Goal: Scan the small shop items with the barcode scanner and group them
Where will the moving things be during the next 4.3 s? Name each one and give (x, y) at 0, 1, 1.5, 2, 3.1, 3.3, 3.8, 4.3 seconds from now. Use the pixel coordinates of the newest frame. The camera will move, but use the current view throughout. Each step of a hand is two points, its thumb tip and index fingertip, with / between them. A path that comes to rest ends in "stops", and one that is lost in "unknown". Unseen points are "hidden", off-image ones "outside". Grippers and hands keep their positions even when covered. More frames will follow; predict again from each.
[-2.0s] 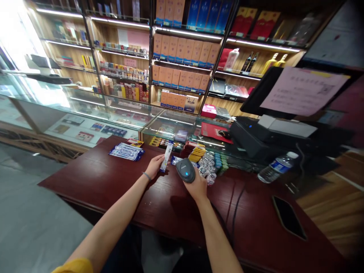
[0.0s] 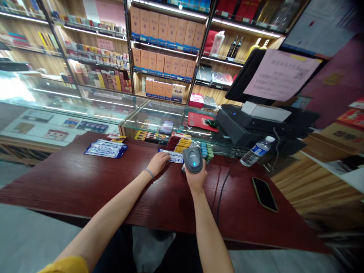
gray barcode scanner: (193, 159) (163, 171) (164, 170) (170, 165) (185, 161) (193, 159) (195, 160) (192, 160)
blue and white snack packet: (171, 155) (164, 156) (164, 156) (164, 156) (164, 156) hidden hidden hidden
blue and white snack packet: hidden (95, 153) (93, 155) (136, 147) (154, 150) (168, 157) stops
left hand: (168, 161)/(172, 160) (102, 157)/(106, 149) (104, 155)/(108, 151) (143, 148)/(144, 144) (152, 156)/(157, 150) (160, 161)/(167, 158) (169, 163)/(174, 162) (167, 163)/(172, 160)
right hand: (186, 163)/(196, 157) (164, 176)/(165, 165) (164, 175)/(167, 164) (169, 170)/(173, 160) (180, 165)/(188, 158) (186, 164)/(196, 157) (188, 163)/(198, 158) (184, 164)/(195, 157)

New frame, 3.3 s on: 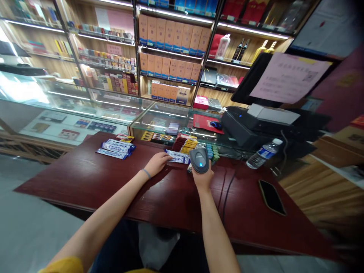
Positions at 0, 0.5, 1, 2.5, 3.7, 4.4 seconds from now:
gray barcode scanner: (200, 160) (201, 160) (198, 160) (170, 171) (184, 163) (198, 160)
blue and white snack packet: (110, 154) (110, 154) (110, 154) (117, 156) (153, 149) (178, 156)
left hand: (166, 161)/(173, 158) (175, 163)/(180, 162) (173, 163)/(179, 160) (115, 156)/(118, 156) (152, 155)/(154, 150) (174, 164)/(179, 162)
right hand: (193, 164)/(202, 158) (194, 164)/(204, 158) (191, 164)/(201, 158) (170, 175)/(171, 166) (181, 167)/(187, 160) (190, 164)/(200, 158)

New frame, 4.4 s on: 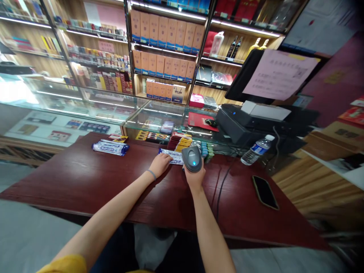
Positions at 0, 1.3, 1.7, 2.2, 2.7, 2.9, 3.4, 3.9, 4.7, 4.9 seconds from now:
gray barcode scanner: (192, 159) (174, 166) (172, 167) (174, 165) (176, 163) (172, 164) (168, 167) (166, 170) (195, 158) (198, 158)
blue and white snack packet: (172, 155) (163, 154) (163, 154) (163, 154) hidden hidden hidden hidden hidden hidden
blue and white snack packet: hidden (108, 150) (108, 150) (115, 149) (145, 150) (143, 149) (133, 147) (134, 147) (171, 155) (171, 157)
left hand: (168, 163)/(174, 161) (111, 153)/(114, 145) (107, 153)/(110, 148) (119, 146)/(122, 145) (147, 149)/(148, 150) (144, 149)/(146, 148) (135, 146)/(133, 148) (133, 149)/(131, 149) (163, 161)/(167, 156) (168, 167)/(172, 163)
right hand: (184, 163)/(194, 156) (171, 170)/(176, 161) (169, 170)/(174, 161) (171, 169)/(176, 160) (174, 168)/(179, 159) (171, 170)/(175, 158) (170, 173)/(171, 161) (169, 176)/(168, 167) (188, 163)/(198, 157) (189, 162)/(199, 158)

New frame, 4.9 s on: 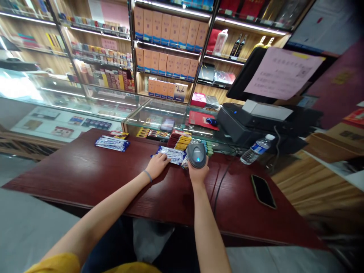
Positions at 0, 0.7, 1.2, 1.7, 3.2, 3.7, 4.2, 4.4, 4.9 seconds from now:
gray barcode scanner: (197, 155) (195, 155) (192, 155) (168, 163) (172, 160) (169, 162) (187, 155) (193, 154) (192, 155)
blue and white snack packet: hidden hidden hidden (107, 147) (151, 147) (148, 145) (155, 146) (170, 151) (171, 152)
left hand: (167, 163)/(172, 160) (171, 160)/(176, 158) (165, 159)/(168, 156) (112, 152)/(114, 149) (151, 146)/(154, 148) (150, 150)/(151, 148) (153, 151)/(156, 146) (160, 157)/(164, 154) (166, 162)/(171, 159)
right hand: (188, 159)/(198, 155) (188, 159)/(197, 154) (185, 160)/(194, 154) (166, 167)/(170, 159) (170, 164)/(174, 156) (169, 169)/(172, 160) (181, 160)/(190, 154) (186, 158)/(196, 153) (184, 159)/(195, 153)

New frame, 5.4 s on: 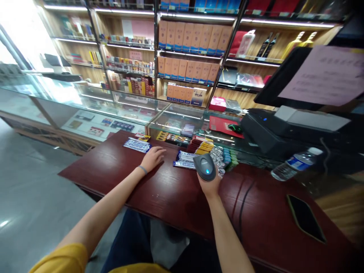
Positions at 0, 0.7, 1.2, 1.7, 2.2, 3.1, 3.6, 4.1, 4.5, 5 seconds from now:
gray barcode scanner: (205, 167) (189, 172) (191, 171) (198, 169) (196, 169) (184, 173) (207, 166) (219, 165) (218, 165) (213, 167)
blue and white snack packet: hidden (138, 147) (137, 146) (171, 145) (164, 148) (158, 147) (160, 148) (193, 163) (193, 162) (189, 161)
left hand: (162, 156)/(166, 151) (136, 150)/(139, 145) (137, 148)/(140, 147) (170, 147)/(171, 148) (167, 151)/(165, 149) (156, 147)/(154, 148) (159, 146)/(158, 146) (187, 167)/(194, 163) (188, 168)/(198, 163) (170, 157)/(175, 151)
right hand: (198, 170)/(207, 163) (186, 176)/(189, 167) (188, 175)/(192, 167) (194, 173)/(200, 164) (193, 174)/(198, 165) (187, 179)/(187, 171) (202, 170)/(210, 163) (211, 168)/(222, 164) (210, 168)/(221, 164) (204, 169)/(215, 163)

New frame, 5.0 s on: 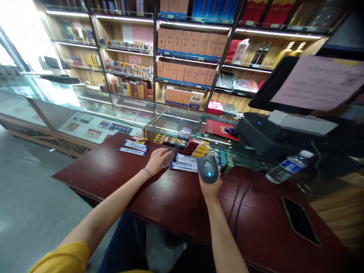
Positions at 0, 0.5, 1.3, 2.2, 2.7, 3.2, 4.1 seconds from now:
gray barcode scanner: (208, 169) (181, 176) (183, 175) (192, 167) (187, 170) (197, 169) (215, 166)
blue and white snack packet: (132, 152) (134, 152) (140, 158) (168, 149) (167, 148) (184, 157) (190, 159)
left hand: (166, 160)/(172, 154) (129, 152)/(132, 147) (134, 158)/(137, 155) (165, 150)/(167, 151) (163, 151)/(166, 152) (175, 160)/(178, 157) (186, 166)/(189, 164)
right hand: (200, 172)/(210, 165) (183, 178)/(183, 170) (183, 178)/(184, 171) (190, 173)/(196, 164) (187, 176)/(191, 167) unknown

